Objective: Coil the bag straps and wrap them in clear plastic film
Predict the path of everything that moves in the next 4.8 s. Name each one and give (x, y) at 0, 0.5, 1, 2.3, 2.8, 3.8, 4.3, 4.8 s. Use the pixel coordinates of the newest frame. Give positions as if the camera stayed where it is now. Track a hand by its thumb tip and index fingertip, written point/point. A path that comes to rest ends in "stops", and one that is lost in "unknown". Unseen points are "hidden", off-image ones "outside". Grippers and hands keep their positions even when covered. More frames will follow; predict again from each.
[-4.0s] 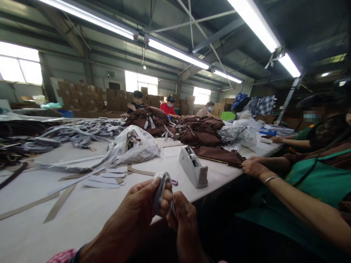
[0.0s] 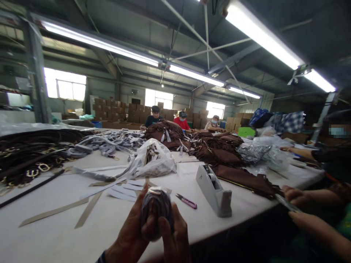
grey bag strap with metal clasp: (157, 210) (152, 210) (147, 210) (148, 209) (149, 208) (144, 187) (144, 186) (140, 184)
paper wrapping strip: hidden hidden hidden hidden hidden (156, 187) (156, 185) (163, 173)

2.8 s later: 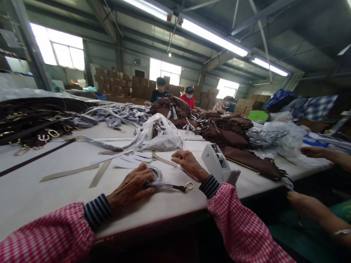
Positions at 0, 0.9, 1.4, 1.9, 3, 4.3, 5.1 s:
grey bag strap with metal clasp: (156, 178) (151, 159) (150, 158) (147, 156) (152, 160) (159, 173) (158, 172)
paper wrapping strip: hidden (161, 160) (161, 158) (170, 148) (159, 165) (162, 171) (159, 166)
left hand: (157, 189)/(153, 188) (149, 154)/(147, 153) (147, 153)/(147, 151) (144, 150)/(142, 148) (153, 158)/(152, 164) (159, 182)/(160, 169) (164, 182)/(164, 179)
right hand: (171, 161)/(169, 161) (162, 163)/(165, 161) (162, 160)/(165, 160) (172, 154)/(172, 158) (164, 162)/(162, 165) (165, 179)/(163, 177) (165, 174)/(165, 178)

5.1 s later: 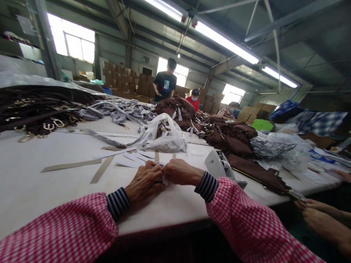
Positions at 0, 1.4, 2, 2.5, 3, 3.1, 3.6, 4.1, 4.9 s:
grey bag strap with metal clasp: (161, 174) (157, 165) (166, 166) (162, 164) (160, 161) (160, 161) (162, 159) (159, 160) (157, 171)
paper wrapping strip: (163, 168) (159, 165) (168, 167) (164, 164) (162, 161) (163, 161) (164, 158) (162, 158) (161, 162)
piece of clear tape: hidden hidden hidden hidden (245, 183) (245, 187) (212, 188) (164, 160) hidden
right hand: (168, 177)/(168, 181) (172, 177)/(163, 161) (244, 183)/(237, 183) (241, 178)/(240, 181) (248, 186)/(247, 191) (244, 188)/(243, 193) (212, 189)/(216, 199) (164, 161)/(168, 169) (162, 161)/(163, 174)

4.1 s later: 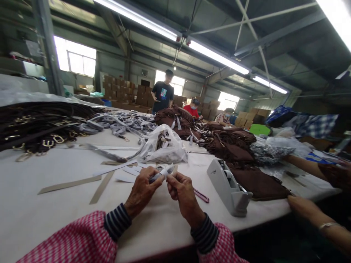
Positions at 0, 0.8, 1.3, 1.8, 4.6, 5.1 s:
grey bag strap with metal clasp: (161, 174) (159, 186) (159, 189) (160, 190) hidden hidden
paper wrapping strip: (164, 172) (163, 176) (161, 178) (162, 180) hidden hidden
left hand: (164, 175)/(160, 180) (161, 172)/(161, 185) (161, 174)/(160, 189) (158, 168)/(159, 180) (131, 160)/(130, 156) (136, 151)/(137, 149)
right hand: (167, 176)/(170, 184) (164, 175)/(166, 189) (166, 180)/(160, 181) (171, 186)/(166, 185) unknown

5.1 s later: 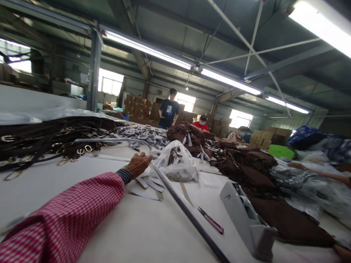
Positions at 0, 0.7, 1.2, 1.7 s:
grey bag strap with metal clasp: (181, 205) outside (210, 226) (220, 217)
left hand: (150, 164)/(151, 162) (214, 223)/(211, 224) (199, 208)/(183, 211) (200, 197)/(184, 203)

